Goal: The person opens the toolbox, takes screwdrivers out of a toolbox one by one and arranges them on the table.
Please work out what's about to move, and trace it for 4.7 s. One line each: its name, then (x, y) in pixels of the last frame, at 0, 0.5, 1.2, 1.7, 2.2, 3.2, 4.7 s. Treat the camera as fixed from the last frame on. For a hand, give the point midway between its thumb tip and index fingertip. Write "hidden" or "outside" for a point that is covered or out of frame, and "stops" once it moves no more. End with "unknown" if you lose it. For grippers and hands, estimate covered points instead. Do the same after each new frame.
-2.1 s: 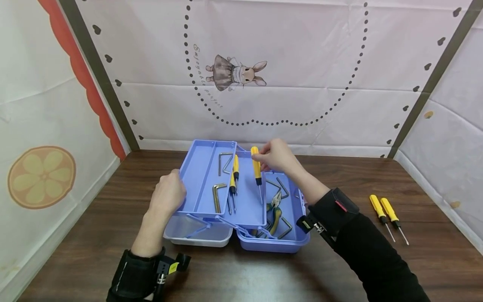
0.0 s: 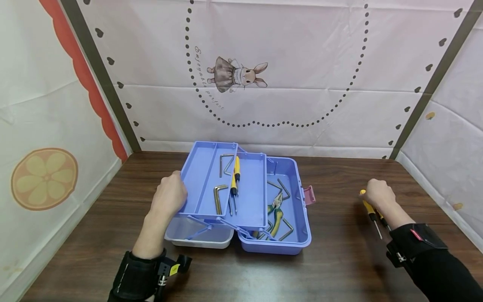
yellow-handled screwdriver: (237, 173) (237, 173) (237, 173) (237, 173) (237, 173) (237, 172) (250, 174)
right hand: (354, 195) (355, 199) (354, 197) (328, 171) (263, 160) (229, 164) (237, 171)

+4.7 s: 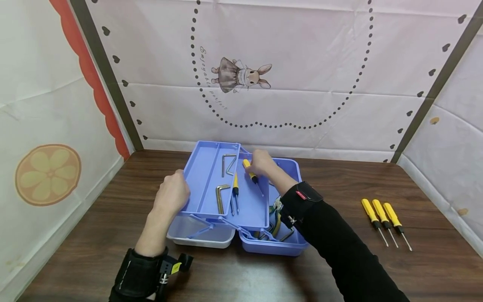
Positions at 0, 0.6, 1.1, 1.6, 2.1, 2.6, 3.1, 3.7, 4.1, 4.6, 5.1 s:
yellow-handled screwdriver: (252, 174) (257, 170) (297, 160) (337, 182) (356, 204) (360, 211) (361, 214) stops
right hand: (240, 171) (246, 163) (284, 154) (325, 178) (343, 197) (348, 205) (348, 207) (345, 191) (312, 172) (263, 170) (237, 177)

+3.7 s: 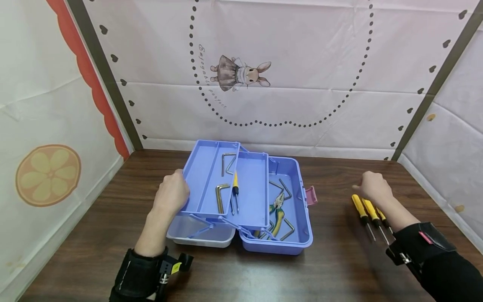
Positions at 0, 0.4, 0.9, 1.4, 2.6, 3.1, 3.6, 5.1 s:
yellow-handled screwdriver: (235, 185) (235, 185) (235, 185) (235, 185) (246, 179) (247, 177) (280, 164) (346, 205)
right hand: (345, 189) (312, 171) (262, 169) (237, 176) (237, 181) (239, 175) (273, 168) (334, 203)

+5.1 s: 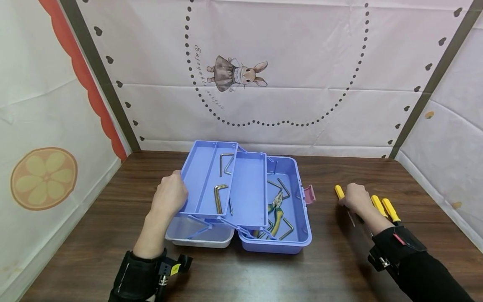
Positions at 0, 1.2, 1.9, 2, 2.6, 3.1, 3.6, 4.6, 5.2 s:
left hand: (171, 179) (171, 179) (171, 178) (172, 179) (174, 173) (179, 165) (172, 175) (171, 181) (171, 180)
right hand: (333, 202) (319, 194) (290, 209) (290, 209) (291, 210) (294, 211) (291, 210) (287, 197) (247, 183)

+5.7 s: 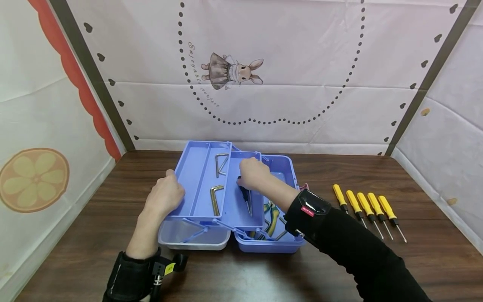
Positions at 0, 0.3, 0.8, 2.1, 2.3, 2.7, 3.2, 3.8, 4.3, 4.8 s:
short black-handled screwdriver: (244, 194) (244, 194) (247, 190) (326, 183) (328, 189) (329, 201) stops
right hand: (232, 179) (230, 180) (232, 178) (311, 171) (314, 180) (315, 189) (317, 192) (320, 188) (302, 175) (258, 167)

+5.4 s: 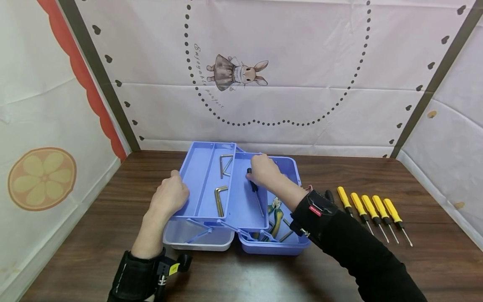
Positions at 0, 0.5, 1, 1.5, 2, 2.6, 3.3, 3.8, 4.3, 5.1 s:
long black-handled screwdriver: (255, 189) (254, 189) (255, 187) (257, 182) (276, 156) (325, 178) (324, 203) stops
right hand: (241, 173) (240, 175) (241, 174) (246, 173) (264, 146) (310, 169) (310, 192) (309, 194) (314, 190) (290, 210)

